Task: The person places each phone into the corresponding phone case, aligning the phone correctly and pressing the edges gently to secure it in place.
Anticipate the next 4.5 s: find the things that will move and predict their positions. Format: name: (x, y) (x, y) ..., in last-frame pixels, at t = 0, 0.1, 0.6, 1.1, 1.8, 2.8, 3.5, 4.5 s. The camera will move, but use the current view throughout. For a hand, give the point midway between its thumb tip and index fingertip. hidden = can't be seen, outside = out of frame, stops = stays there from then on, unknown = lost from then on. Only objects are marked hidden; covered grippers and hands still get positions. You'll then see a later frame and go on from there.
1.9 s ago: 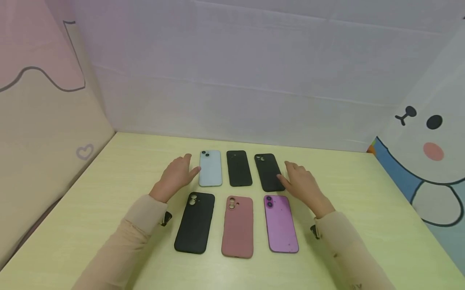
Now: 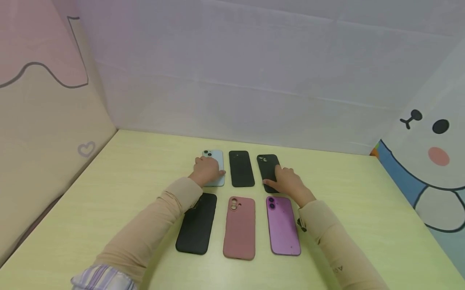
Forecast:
left hand: (216, 171) (216, 172) (218, 172) (219, 172) (214, 167) (204, 162) (201, 163) (205, 160)
right hand: (270, 177) (270, 177) (270, 178) (269, 176) (271, 175) (279, 168) (279, 167) (282, 167)

